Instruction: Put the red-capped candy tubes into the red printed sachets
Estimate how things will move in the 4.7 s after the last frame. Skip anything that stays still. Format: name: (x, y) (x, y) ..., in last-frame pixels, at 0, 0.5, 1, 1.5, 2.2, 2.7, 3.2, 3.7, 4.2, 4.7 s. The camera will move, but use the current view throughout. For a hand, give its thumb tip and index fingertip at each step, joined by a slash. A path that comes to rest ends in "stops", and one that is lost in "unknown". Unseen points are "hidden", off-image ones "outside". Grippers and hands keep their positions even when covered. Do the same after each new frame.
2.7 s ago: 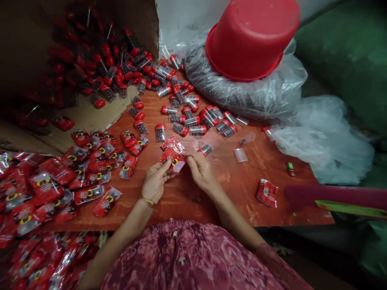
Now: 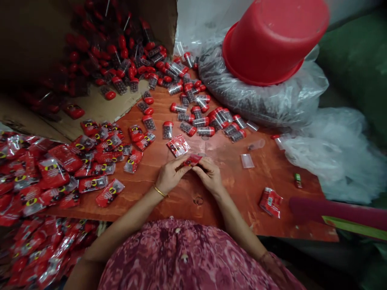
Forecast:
red printed sachet: (192, 160) (193, 165) (193, 166) (192, 165) (190, 166) (190, 164) (192, 171) (192, 173) hidden hidden
red-capped candy tube: hidden hidden hidden hidden hidden hidden hidden hidden (201, 137) (204, 152)
left hand: (192, 167)/(194, 158) (193, 171)/(195, 162) (192, 172)/(195, 162) (192, 171)/(194, 163) (190, 171)/(191, 162) (189, 172)/(191, 164) (186, 173)/(192, 166) (186, 178)/(191, 169) (96, 138)/(70, 130) (178, 151)/(179, 148)
right hand: (194, 167)/(189, 162) (194, 170)/(191, 166) (199, 168)/(195, 168) (199, 169)/(196, 169) (197, 170)/(193, 173) (195, 170)/(193, 175) (190, 176)/(188, 167) (186, 182)/(186, 172) (200, 138)/(199, 131) (202, 157)/(204, 148)

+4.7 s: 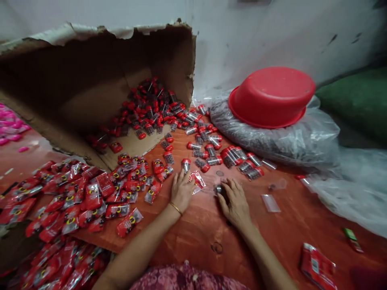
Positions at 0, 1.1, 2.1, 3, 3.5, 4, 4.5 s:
red printed sachet: hidden (199, 184) (199, 189) (201, 198) (198, 191) (193, 187) hidden
red-capped candy tube: (220, 188) (228, 189) (235, 197) (218, 210) (213, 205) (202, 198) hidden
left hand: (195, 186)/(196, 182) (206, 192)/(204, 194) (198, 186)/(195, 191) (203, 194)/(204, 195) (208, 197)/(204, 195) (201, 194)/(200, 194) (130, 175)/(143, 174)
right hand: (219, 194)/(220, 184) (209, 190)/(205, 199) (227, 195)/(240, 196) (216, 215)/(211, 210) (208, 207)/(206, 205) (206, 205)/(203, 200) (180, 172)/(188, 162)

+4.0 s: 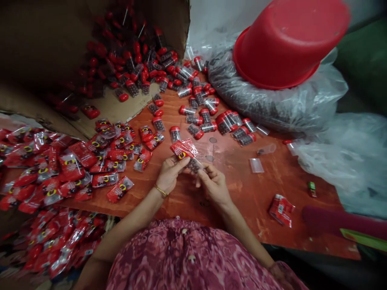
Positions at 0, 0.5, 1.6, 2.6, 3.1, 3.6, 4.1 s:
red printed sachet: hidden hidden (187, 149) (196, 149) (197, 158) (192, 161) (189, 153)
red-capped candy tube: (175, 135) (175, 134) (223, 155) (223, 155) (221, 155) (205, 174) (200, 169)
left hand: (193, 159)/(192, 160) (109, 144)/(126, 142) (188, 153)/(185, 142) (197, 150)/(197, 157) (194, 150)/(191, 155) (192, 153)/(193, 162) (197, 161)/(194, 156)
right hand: (197, 170)/(194, 166) (170, 139)/(178, 128) (195, 151)/(192, 156) (202, 152)/(198, 159) (224, 161)/(224, 155) (213, 173)/(204, 175) (209, 172)/(201, 167)

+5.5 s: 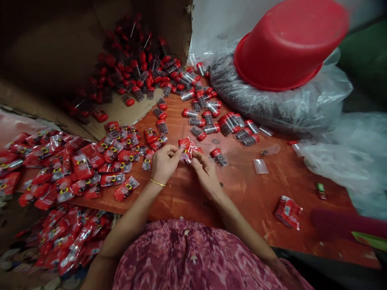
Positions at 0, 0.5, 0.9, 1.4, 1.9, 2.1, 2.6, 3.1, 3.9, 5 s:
red printed sachet: (186, 151) (194, 157) (196, 158) (196, 156) (193, 156) (193, 157) (192, 158) (194, 155) (184, 157) hidden
red-capped candy tube: (218, 157) (218, 157) (219, 154) (222, 171) (210, 173) (211, 176) (207, 176) (206, 172) (201, 164) hidden
left hand: (182, 148)/(179, 154) (198, 158)/(194, 161) (194, 153)/(188, 160) (192, 152)/(188, 157) (195, 156)/(192, 162) (191, 152)/(189, 162) (188, 153)/(189, 163) (201, 163)/(195, 160) (199, 159)/(198, 158) (128, 181)/(125, 171)
right hand: (193, 159)/(189, 156) (199, 161)/(197, 169) (214, 157)/(212, 154) (222, 172)/(223, 172) (211, 174)/(212, 173) (210, 177)/(211, 176) (207, 177)/(209, 176) (204, 172)/(204, 172) (197, 166)/(194, 164) (152, 171)/(146, 136)

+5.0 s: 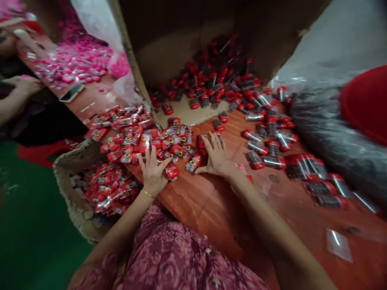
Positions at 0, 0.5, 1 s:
pile of filled red sachets: (142, 139) (124, 149) (105, 154)
left hand: (170, 169)/(170, 160) (161, 166)/(158, 159) (131, 172)/(130, 166)

